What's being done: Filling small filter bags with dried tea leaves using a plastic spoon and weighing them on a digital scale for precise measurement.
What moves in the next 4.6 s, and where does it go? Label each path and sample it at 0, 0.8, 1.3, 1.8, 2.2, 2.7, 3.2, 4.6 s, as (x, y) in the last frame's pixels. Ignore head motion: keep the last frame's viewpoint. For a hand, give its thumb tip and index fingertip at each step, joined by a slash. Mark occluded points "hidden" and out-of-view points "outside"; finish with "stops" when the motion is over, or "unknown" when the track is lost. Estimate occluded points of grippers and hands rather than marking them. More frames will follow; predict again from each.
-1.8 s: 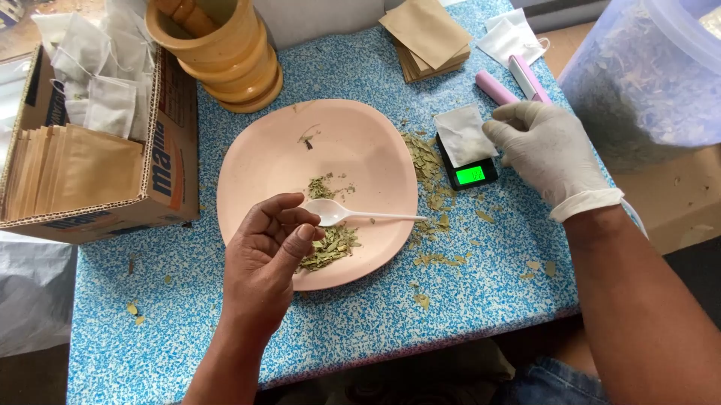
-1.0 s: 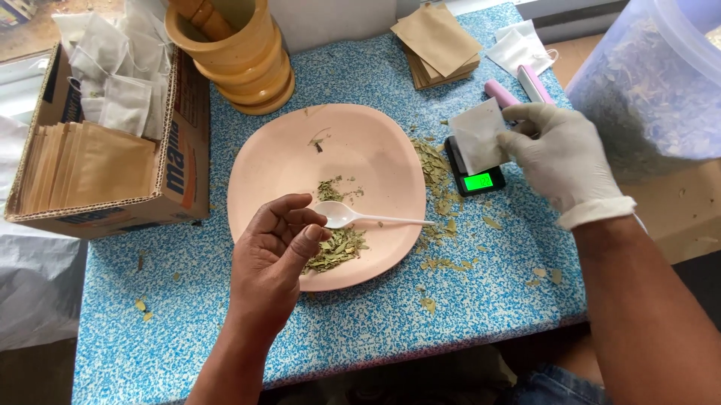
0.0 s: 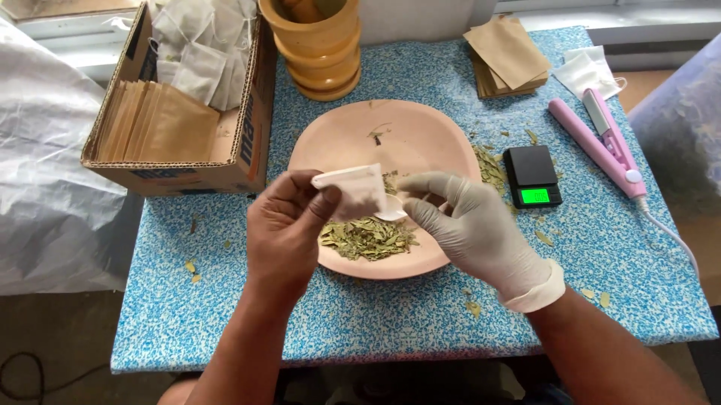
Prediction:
white filter bag with tea leaves: (354, 191) (312, 181) (341, 201) (364, 191) (369, 191) (354, 176) (358, 191) (366, 195)
white plastic spoon: (397, 210) (437, 157) (449, 162) (441, 196) (424, 187) (431, 180) (446, 162) (442, 168)
left hand: (337, 195)/(333, 179) (286, 176)/(288, 166) (326, 189)/(327, 188) (355, 170)/(361, 171) (360, 170)/(367, 169) (345, 162)/(346, 160) (345, 176)/(349, 179) (360, 187)/(352, 163)
right hand: (404, 208)/(398, 187) (435, 157)/(447, 156) (441, 157)/(468, 161) (481, 201)/(471, 219) (442, 184)/(446, 207) (430, 182)/(431, 181) (446, 169)/(452, 148) (448, 176)/(446, 151)

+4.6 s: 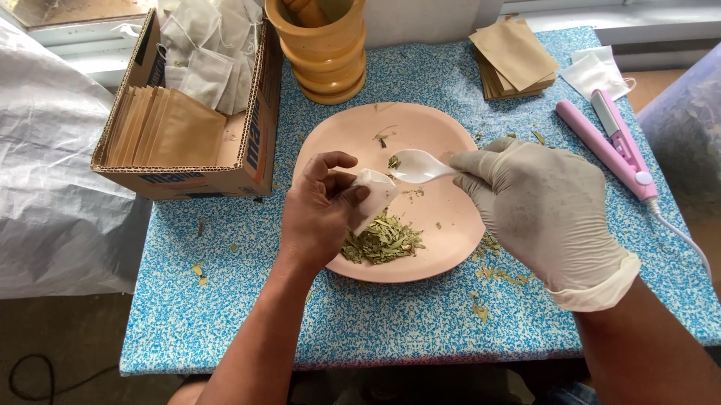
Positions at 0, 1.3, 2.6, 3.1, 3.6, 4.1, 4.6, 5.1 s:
white filter bag with tea leaves: (371, 198) (386, 201) (378, 196) (383, 196) (387, 203) (384, 213) stops
white plastic spoon: (447, 170) (432, 179) hidden hidden hidden hidden hidden hidden
left hand: (365, 190)/(357, 166) (379, 195)/(374, 171) (383, 186)/(364, 166) (368, 188)/(358, 166) (376, 194)/(365, 170) (389, 208)/(374, 170) (371, 199)/(363, 168) (378, 199)/(367, 173)
right hand: (453, 178)/(451, 153) (438, 164)/(451, 174) (377, 191)/(377, 187) (396, 179)/(391, 178) (401, 181)/(394, 176) (393, 199)/(392, 194) (402, 198)/(404, 192) (393, 203)/(396, 193)

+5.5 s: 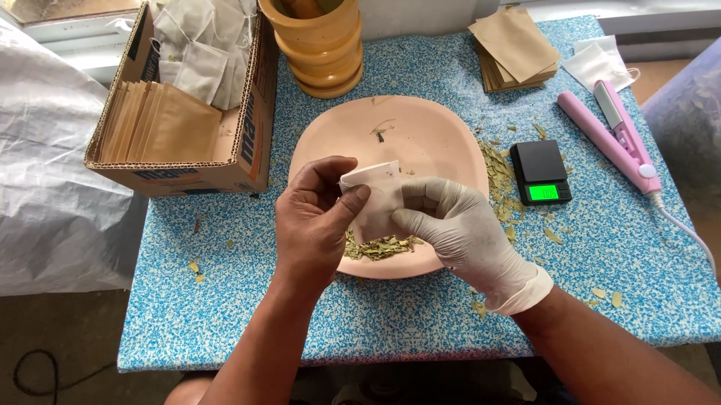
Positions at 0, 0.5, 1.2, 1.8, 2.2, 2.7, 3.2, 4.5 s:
white filter bag with tea leaves: (374, 201) (378, 195) (367, 188) (368, 189) (367, 190) (365, 190) stops
left hand: (365, 189)/(353, 162) (382, 198)/(372, 167) (362, 190)/(357, 172) (362, 192)/(353, 170) (362, 192)/(353, 170) (360, 193)/(348, 169) stops
right hand: (376, 212)/(380, 195) (383, 207)/(386, 193) (543, 147)/(527, 134) (549, 158)/(530, 139) (550, 157)/(527, 140) (551, 158)/(526, 139) (552, 160)/(532, 141) (575, 172)/(549, 153)

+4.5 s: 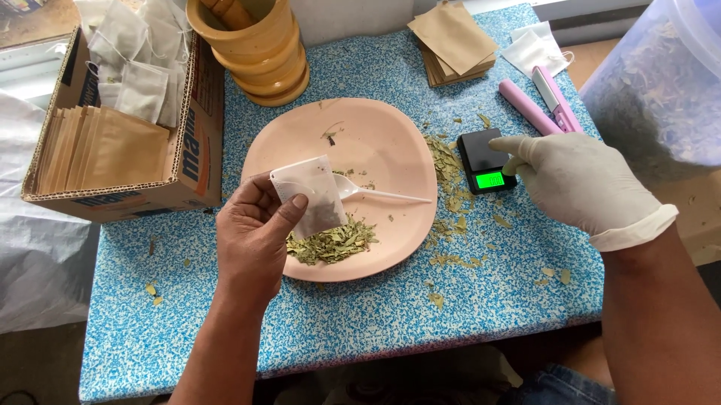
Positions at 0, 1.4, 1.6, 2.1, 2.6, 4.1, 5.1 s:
white filter bag with tea leaves: (310, 196) (344, 206) (341, 207) (328, 200) (324, 200) stops
left hand: (305, 200)/(292, 176) (339, 212)/(329, 188) (340, 212)/(331, 189) (323, 206)/(312, 181) (321, 207)/(310, 183) (316, 206)/(305, 180) (316, 207)/(303, 180)
right hand: (518, 159)/(496, 142) (368, 223)/(367, 183) (371, 219)/(365, 183) (509, 150)/(495, 120) (501, 144)/(482, 127) (526, 151)/(504, 130) (517, 162)/(499, 146)

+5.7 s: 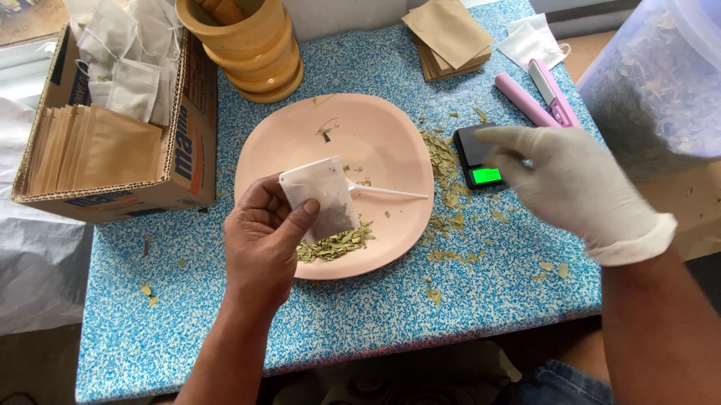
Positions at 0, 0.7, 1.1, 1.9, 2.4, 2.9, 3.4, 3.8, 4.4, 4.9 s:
white filter bag with tea leaves: (320, 198) (329, 204) (347, 183) (487, 126) (478, 135) stops
right hand: (493, 158)/(471, 136) (354, 224)/(343, 197) (377, 202)/(372, 175) (502, 141)/(503, 125) (497, 147)/(501, 127) (515, 128)/(511, 124) (520, 124)/(513, 121) stops

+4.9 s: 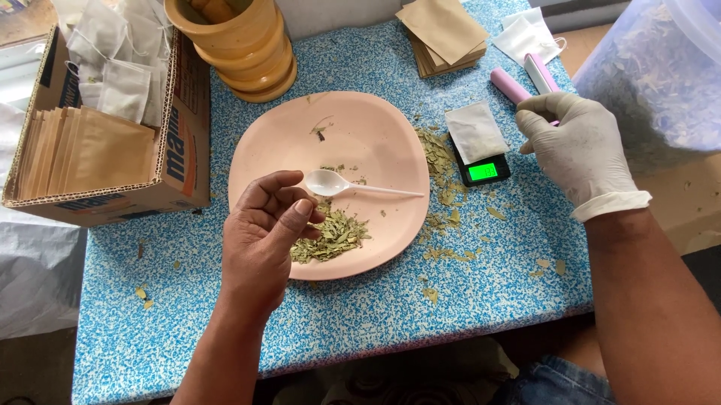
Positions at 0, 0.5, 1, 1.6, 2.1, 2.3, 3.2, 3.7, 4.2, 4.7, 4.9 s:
white filter bag with tea leaves: (475, 132) (475, 132) (474, 131) (439, 121) (310, 200) (297, 195) (273, 193) stops
left hand: (305, 203)/(304, 179) (304, 203)/(303, 180) (303, 203)/(300, 179) (301, 203)/(298, 178) (317, 207)/(311, 176) (299, 204)/(290, 176) (277, 200)/(267, 169) stops
right hand: (519, 117)/(511, 115) (500, 127)/(501, 121) (489, 132)/(496, 120) (458, 135)/(456, 104) (339, 216)/(333, 191) (376, 189)/(362, 157) (496, 131)/(471, 112) (499, 135)/(472, 112) (500, 137)/(477, 105) (512, 148)/(492, 126) (509, 149)/(491, 126)

